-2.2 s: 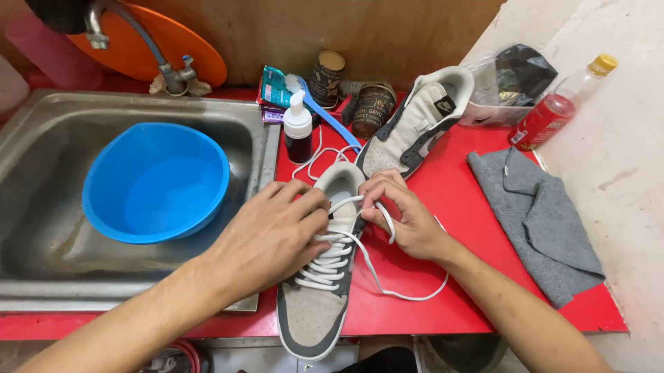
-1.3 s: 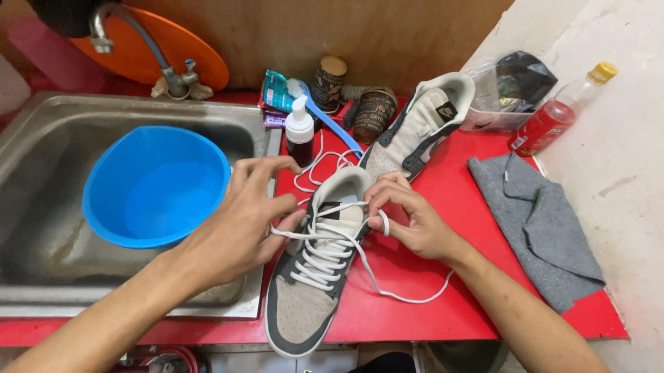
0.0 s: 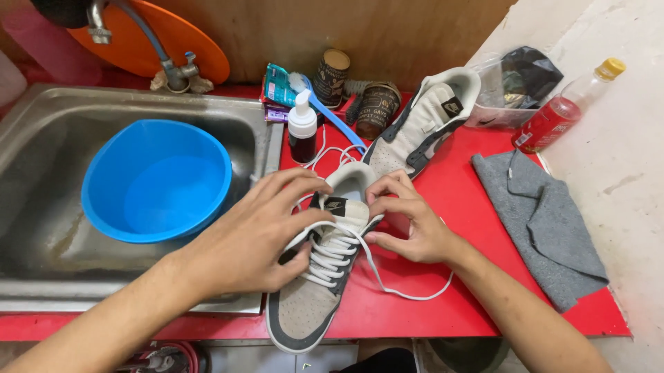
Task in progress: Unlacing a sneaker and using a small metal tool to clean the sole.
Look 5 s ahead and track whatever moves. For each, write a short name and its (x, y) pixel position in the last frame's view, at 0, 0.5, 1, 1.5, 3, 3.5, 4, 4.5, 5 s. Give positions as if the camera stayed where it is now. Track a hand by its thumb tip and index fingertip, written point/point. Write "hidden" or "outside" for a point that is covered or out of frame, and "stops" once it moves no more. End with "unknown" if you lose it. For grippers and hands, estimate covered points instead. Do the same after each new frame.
grey and white sneaker: (322, 259) (323, 259) (331, 266) (323, 261) (330, 263) (332, 257) (335, 257) (341, 255) (337, 244)
white shoelace: (334, 240) (336, 242) (338, 248) (331, 242) (359, 254) (347, 248) (348, 263) (349, 262) (333, 244)
left hand: (308, 247)/(329, 221) (328, 239)/(321, 227) (310, 255)/(275, 257) (283, 220)/(282, 214) (352, 238)/(345, 242) (349, 242)/(356, 194) (368, 246)/(362, 243) (377, 277)/(358, 267) (371, 319)/(368, 325)
right hand: (365, 237)/(364, 226) (367, 237)/(373, 227) (372, 237)/(380, 227) (367, 240)/(377, 228) (368, 234)/(379, 229) (367, 230)/(379, 224) (368, 230)/(378, 222) (371, 223)/(375, 215) (365, 228)/(371, 217)

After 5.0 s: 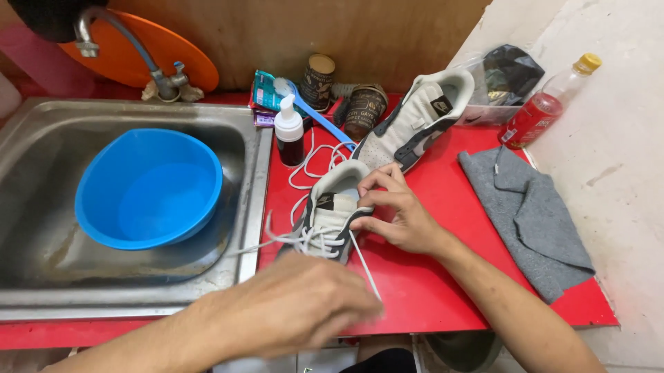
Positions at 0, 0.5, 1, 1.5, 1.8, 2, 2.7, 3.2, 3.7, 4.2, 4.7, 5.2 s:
grey and white sneaker: (325, 243) (323, 247) (318, 238) (316, 249) (315, 246) (315, 247) (325, 254) (322, 255) (325, 255) (323, 257) (322, 255) (316, 251)
white shoelace: (316, 242) (356, 252) (310, 237) (322, 248) (321, 245) (322, 249) (334, 255) (333, 256) (326, 247) (324, 249) (321, 247) (315, 252)
left hand: (354, 313)/(351, 320) (341, 240)/(345, 233) (365, 265)/(378, 255) (403, 322)/(400, 315) (395, 326)/(407, 324) (401, 326)/(451, 352) (309, 242)/(316, 235) (307, 252)/(311, 252) (287, 203)/(276, 224) (295, 217)/(307, 236) (289, 200)/(296, 224) (296, 247)/(311, 201)
right hand: (352, 227)/(358, 216) (354, 222)/(358, 214) (352, 222)/(358, 214) (350, 230)/(358, 216) (349, 229)/(356, 217) (352, 226)/(357, 218) (356, 225)/(368, 217) (357, 226)/(368, 220) (358, 225)/(373, 218) (359, 225)/(369, 221) (358, 229)/(369, 221) (351, 230)/(353, 195)

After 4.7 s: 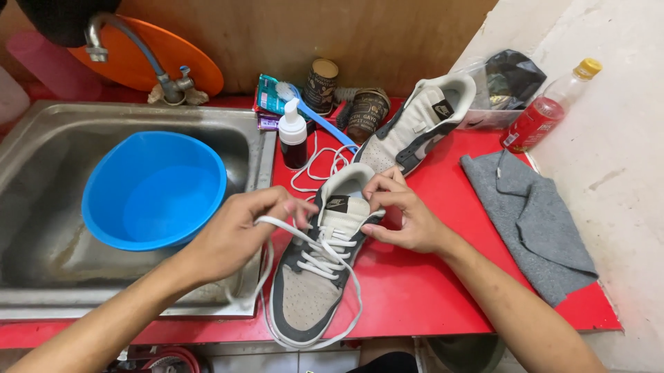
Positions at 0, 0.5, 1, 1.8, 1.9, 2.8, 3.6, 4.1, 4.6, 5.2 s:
grey and white sneaker: (325, 257) (320, 253) (320, 251) (344, 249) (339, 243) (336, 238) (335, 238) (336, 240) (330, 236) (333, 235)
white shoelace: (325, 250) (319, 254) (316, 259) (344, 257) (342, 251) (339, 237) (349, 229) (347, 232) (335, 236) (340, 239)
left hand: (293, 202)/(300, 226) (300, 250)/(315, 204) (323, 273)/(328, 218) (352, 267)/(323, 212) (345, 258)/(314, 206) (337, 258)/(313, 205) (342, 251)/(314, 213) (324, 229)/(320, 224) (316, 214)/(310, 144) (331, 249)/(321, 236)
right hand: (361, 231)/(372, 224) (355, 232)/(357, 198) (343, 254)/(338, 247) (358, 249)/(385, 244) (362, 242)/(396, 246) (387, 191)/(379, 208) (428, 167)/(447, 199) (428, 158)/(446, 183) (381, 203)/(385, 165) (345, 250)/(351, 233)

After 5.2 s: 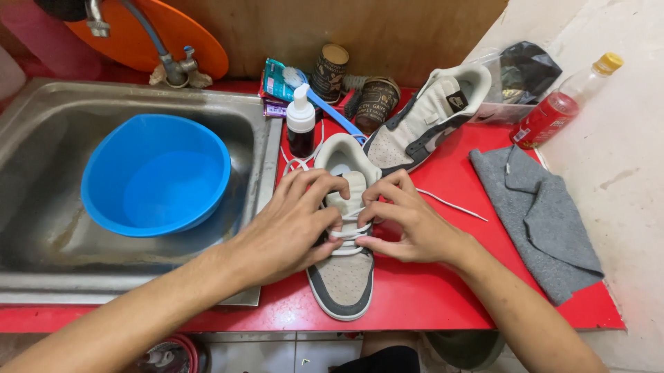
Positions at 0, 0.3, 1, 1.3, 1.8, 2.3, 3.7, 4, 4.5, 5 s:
white shoelace: (350, 232) (338, 221) (320, 217) (301, 210) (324, 225) (352, 223) (353, 220) (354, 229) (348, 234) (360, 230)
left hand: (340, 241)/(331, 228) (312, 232)/(293, 220) (267, 214)/(256, 221) (210, 151)/(193, 180) (309, 210)/(302, 180) (338, 252)/(323, 213) (333, 250)/(323, 210) (333, 251)/(323, 212) (293, 187)/(315, 182) (348, 245)/(354, 230)
right hand: (355, 244)/(361, 226) (364, 230)/(373, 217) (358, 232)/(365, 219) (356, 233)/(363, 221) (355, 229)/(364, 220) (412, 179)/(427, 203) (429, 168)/(442, 185) (385, 204)/(412, 221) (384, 244)/(383, 201) (362, 248)/(362, 232)

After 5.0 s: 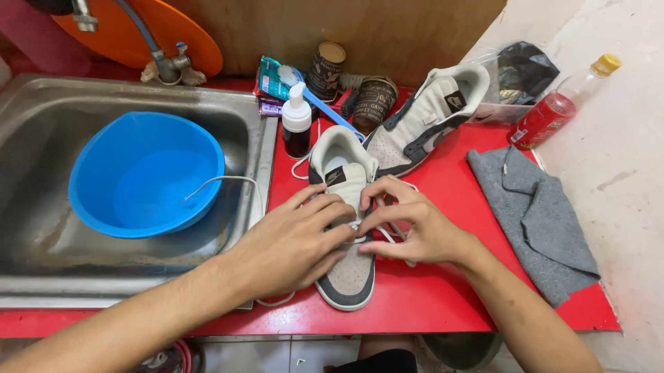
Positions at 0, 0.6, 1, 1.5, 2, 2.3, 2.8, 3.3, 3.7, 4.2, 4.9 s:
grey and white sneaker: (343, 219) (343, 216) (355, 217) (343, 212) (339, 208) (334, 206) (331, 217) (333, 226) stops
white shoelace: (358, 233) (345, 233) (361, 227) (351, 217) (347, 213) (341, 213) (338, 222) (336, 206) (338, 228) (334, 218) (333, 218)
left hand: (346, 248)/(352, 233) (338, 253)/(332, 226) (361, 249)/(337, 217) (339, 237)/(314, 228) (331, 237)/(310, 226) (328, 233)/(305, 229) (307, 229)/(308, 227) (273, 195)/(265, 210) (282, 241)/(287, 239) (278, 190)/(265, 207) (283, 202)/(281, 221)
right hand: (360, 251)/(360, 235) (360, 234)/(359, 232) (372, 239)/(393, 224) (370, 221)/(396, 228) (375, 206)/(388, 212) (381, 201)/(389, 206) (362, 227)/(373, 227) (399, 183)/(411, 197) (366, 228)/(375, 222) (398, 178)/(403, 192) (393, 189)/(395, 206)

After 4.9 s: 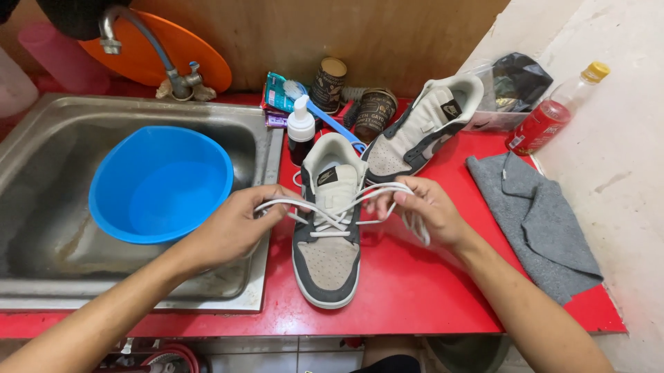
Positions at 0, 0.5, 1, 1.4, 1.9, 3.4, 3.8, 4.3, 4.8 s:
grey and white sneaker: (331, 221) (331, 221) (331, 221) (310, 224) (307, 229) (341, 223) (340, 213) (332, 219) (332, 217)
white shoelace: (334, 220) (335, 222) (345, 221) (317, 219) (311, 227) (347, 241) (340, 222) (334, 226) (330, 224)
left hand: (286, 205)/(285, 223) (309, 226)/(307, 202) (297, 220)/(289, 236) (292, 192)/(282, 200) (299, 214)/(301, 206) (347, 251)/(333, 229) (375, 298)/(353, 300) (316, 245)/(312, 225) (306, 245)/(305, 216)
right hand: (390, 191)/(393, 207) (368, 236)/(374, 239) (391, 183)/(398, 200) (383, 194)/(391, 201) (342, 256)/(331, 216) (357, 246)/(356, 213) (372, 238)/(365, 205) (355, 239)/(350, 207) (353, 239)/(348, 210)

